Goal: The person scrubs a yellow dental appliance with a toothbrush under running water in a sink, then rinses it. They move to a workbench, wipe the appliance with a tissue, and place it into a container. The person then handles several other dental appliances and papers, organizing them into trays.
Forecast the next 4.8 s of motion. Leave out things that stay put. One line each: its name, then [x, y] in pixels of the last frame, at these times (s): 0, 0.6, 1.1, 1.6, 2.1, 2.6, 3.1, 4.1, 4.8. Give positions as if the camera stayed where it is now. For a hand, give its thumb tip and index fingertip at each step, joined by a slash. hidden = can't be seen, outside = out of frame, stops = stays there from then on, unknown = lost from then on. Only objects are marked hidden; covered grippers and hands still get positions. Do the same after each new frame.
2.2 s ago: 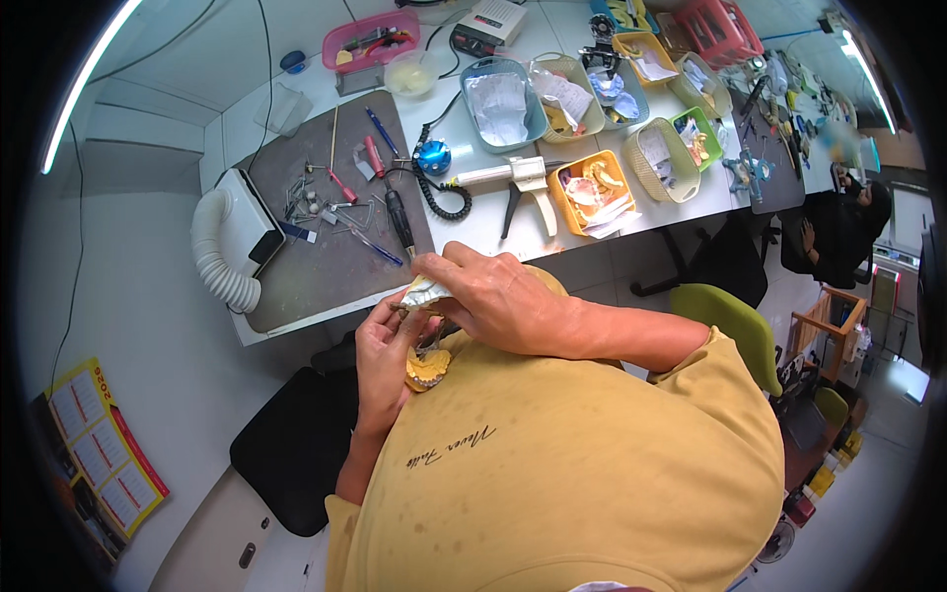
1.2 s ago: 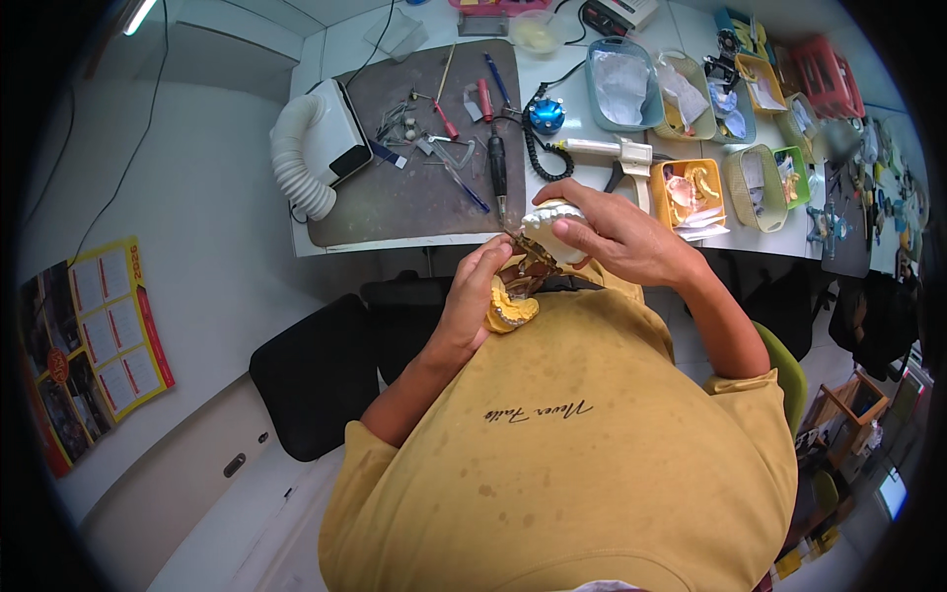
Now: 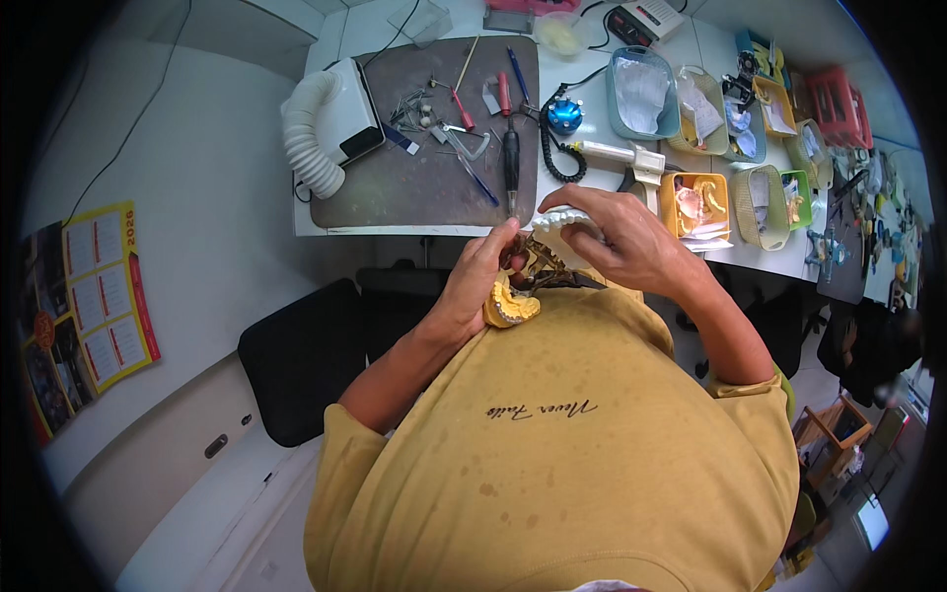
yellow dental model on small metal articulator: [536, 266] [510, 216] [518, 210] [560, 191] [674, 82] [658, 107] [676, 107] stops
left hand: [511, 223]/[526, 237] [476, 192]/[501, 178] [489, 187]/[515, 172] [521, 184]/[543, 178] [488, 219]/[498, 206] [502, 234]/[512, 224] [522, 182]/[528, 174] [620, 133]/[617, 80] [632, 125]/[624, 70]
right hand: [573, 229]/[553, 205] [548, 210]/[528, 157] [530, 260]/[532, 153] [562, 235]/[574, 147] [661, 114]/[667, 67] [651, 138]/[638, 86] [690, 138]/[686, 149] [641, 128]/[659, 116] [656, 121]/[661, 99]

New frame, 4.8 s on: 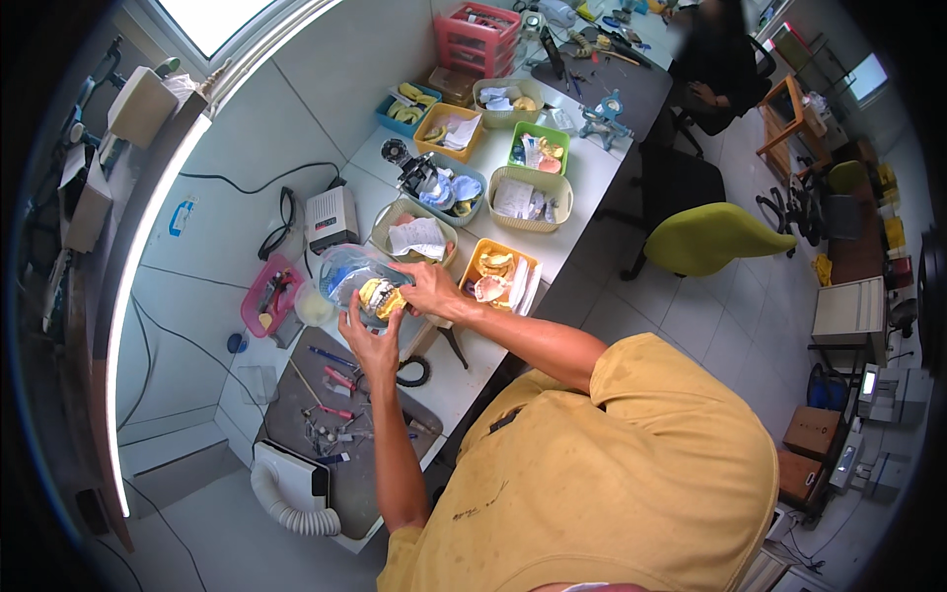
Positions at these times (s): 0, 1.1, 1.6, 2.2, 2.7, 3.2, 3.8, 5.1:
light blue plastic basket: [364, 284] [549, 127] [575, 96] [518, 96] [481, 127] [479, 137] stops
yellow-orange woven plastic basket: [448, 132] [448, 132] [448, 132] [436, 138] [407, 151] [402, 168] [377, 150] [380, 152]
left hand: [401, 313]/[355, 291] [497, 166]/[487, 157] [520, 158]/[510, 151] [440, 165]/[437, 168] [424, 178]/[421, 187] [400, 193]/[398, 200] [402, 173]/[394, 168] unknown
right hand: [406, 289]/[394, 264] [592, 140]/[572, 127] [614, 116]/[601, 105] [556, 117]/[540, 105] [513, 147]/[500, 132] [512, 156]/[500, 142] [544, 159]/[533, 149] [514, 124]/[504, 121]

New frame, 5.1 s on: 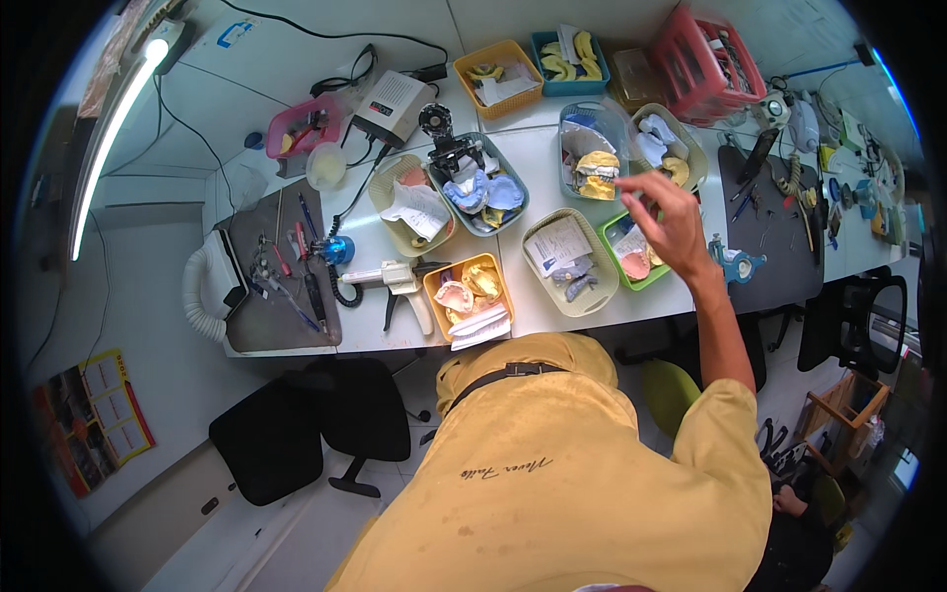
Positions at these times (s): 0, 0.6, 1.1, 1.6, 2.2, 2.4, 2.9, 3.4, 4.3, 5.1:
yellow dental model on small metal articulator: [598, 173] [598, 173] [598, 173] [598, 173] [598, 173] [598, 173] [598, 173] [600, 179] [594, 190] [595, 195]
folded white printed form: [506, 84] [501, 84] [495, 9] outside [492, 26] [499, 79] stops
right hand: [627, 198]/[621, 183] [522, 100]/[516, 91] [533, 12]/[523, 3] [538, 2]/outside [531, 33]/[512, 20] [529, 81]/[509, 70] [605, 176]/[589, 136] [617, 205]/[596, 154] [606, 213]/[585, 161] [605, 219]/[594, 159]

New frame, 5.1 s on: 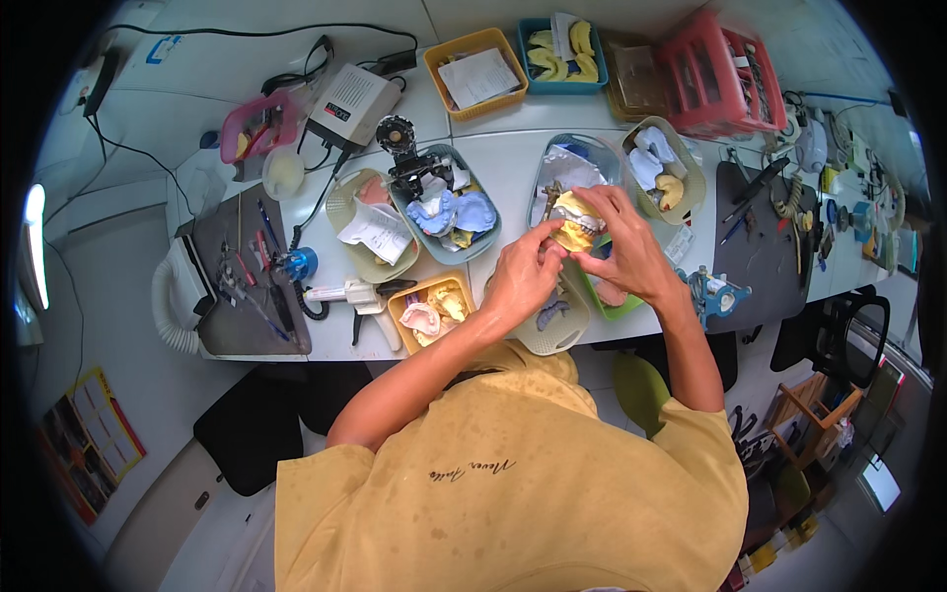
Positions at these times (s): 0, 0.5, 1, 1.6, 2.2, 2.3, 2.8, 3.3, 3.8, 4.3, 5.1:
yellow dental model on small metal articulator: [576, 222] [689, 238] [660, 223] [661, 217] [568, 222] stops
crumpled white paper slip: [570, 170] [570, 170] [580, 199] [560, 211] [540, 207] [540, 207] [540, 207] [540, 207] hidden hidden hidden
folded white printed form: [478, 77] [478, 77] [478, 77] [478, 77] [478, 77] [489, 74] [431, 27] [386, 51] [360, 87] [339, 108] [355, 120]
yellow dental cast in blue-handled impression tray: [461, 69] [461, 69] [461, 69] [461, 69] [461, 69] [461, 69] [461, 69] [461, 69] [461, 69] [464, 60] [560, 37]
left hand: [553, 249]/[557, 222] [539, 190]/[547, 156] [556, 209]/[569, 180] [543, 244]/[549, 227] [485, 116]/[486, 92] [467, 79]/[461, 61] [397, 35]/[394, 25] [355, 72]/[350, 62] [335, 115]/[331, 105] [320, 139]/[316, 130] [334, 151]/[329, 140]
right hand: [584, 255]/[579, 188] [683, 272]/[720, 214] [657, 258]/[687, 196] [658, 256]/[689, 190] [577, 257]/[568, 200] [573, 259]/[563, 201] [621, 225]/[627, 187] [615, 182]/[614, 152] [486, 76]/[480, 58] [486, 73]/[474, 50] [562, 62]/[569, 31]

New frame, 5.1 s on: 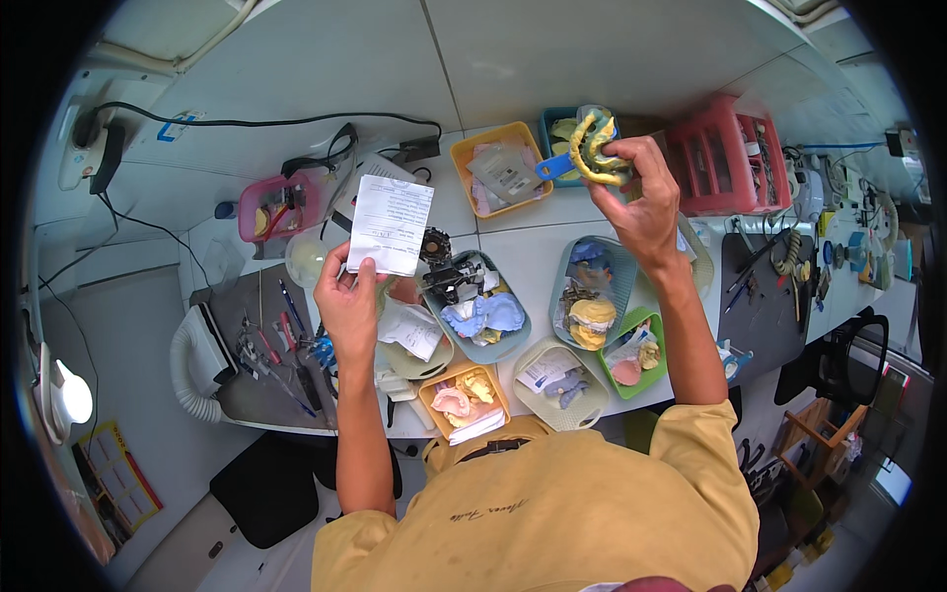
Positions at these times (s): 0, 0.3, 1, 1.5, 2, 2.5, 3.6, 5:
folded white printed form: [389, 225] [390, 228] [384, 236] [374, 243] [428, 150] [461, 144] [486, 168] [486, 168]
yellow dental cast in blue-handled impression tray: [593, 148] [594, 149] [576, 140] [509, 173] [518, 174] stops
blue metal dental articulator: [732, 360] [732, 360] [732, 360] [732, 360] [732, 360] [732, 360] [705, 350] [703, 350]
left hand: [370, 257]/[362, 242] [369, 260]/[362, 245] [366, 269]/[358, 254] [357, 278]/[348, 262] [409, 164]/[402, 148] [446, 151]/[436, 126] [523, 374]/[527, 342] [501, 205]/[495, 185]
right hand: [596, 179]/[606, 149] [596, 178]/[606, 150] [577, 162]/[587, 134] [522, 185]/[524, 154] [686, 328]/[698, 306] [596, 444]/[606, 426] [726, 350]/[732, 331] [722, 353]/[720, 344]

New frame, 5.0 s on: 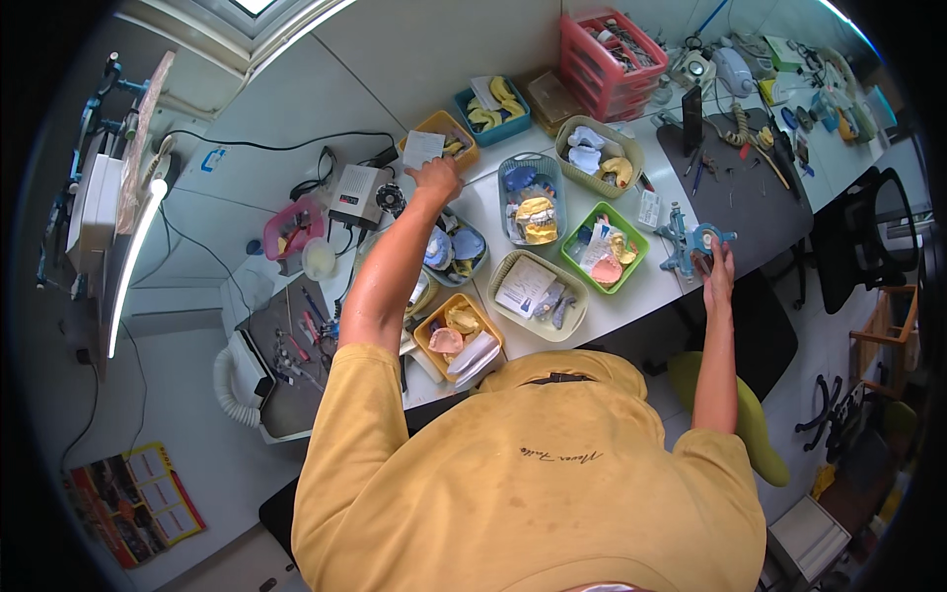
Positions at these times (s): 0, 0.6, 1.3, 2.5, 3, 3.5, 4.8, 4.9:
light blue plastic basket: [531, 200] [531, 200] [517, 198] [450, 168] stops
yellow-orange woven plastic basket: [440, 147] [433, 134] [353, 175] [362, 211] [379, 224] [380, 231] [544, 172] [543, 171]
folded white printed form: [423, 149] [411, 135] [316, 188] [327, 224] [342, 239] [345, 244] [526, 168] [525, 170]
beige basket with blue and yellow dental casts: [599, 155] [599, 155] [599, 155] [579, 160] [561, 157] [562, 159] [568, 86] [568, 86]
left hand: [454, 179]/[447, 168] [425, 158]/[427, 156] [337, 226]/[338, 216] [350, 264]/[351, 252] [364, 279]/[365, 267] [368, 282]/[367, 273] [542, 208]/[543, 205] [542, 208]/[543, 206]
right hand: [714, 240]/[715, 238] [717, 272]/[722, 266] [541, 185]/[552, 192] [616, 177]/[624, 154] [600, 165]/[616, 147] [600, 169]/[603, 157] [669, 259]/[661, 255] [667, 260]/[659, 257]

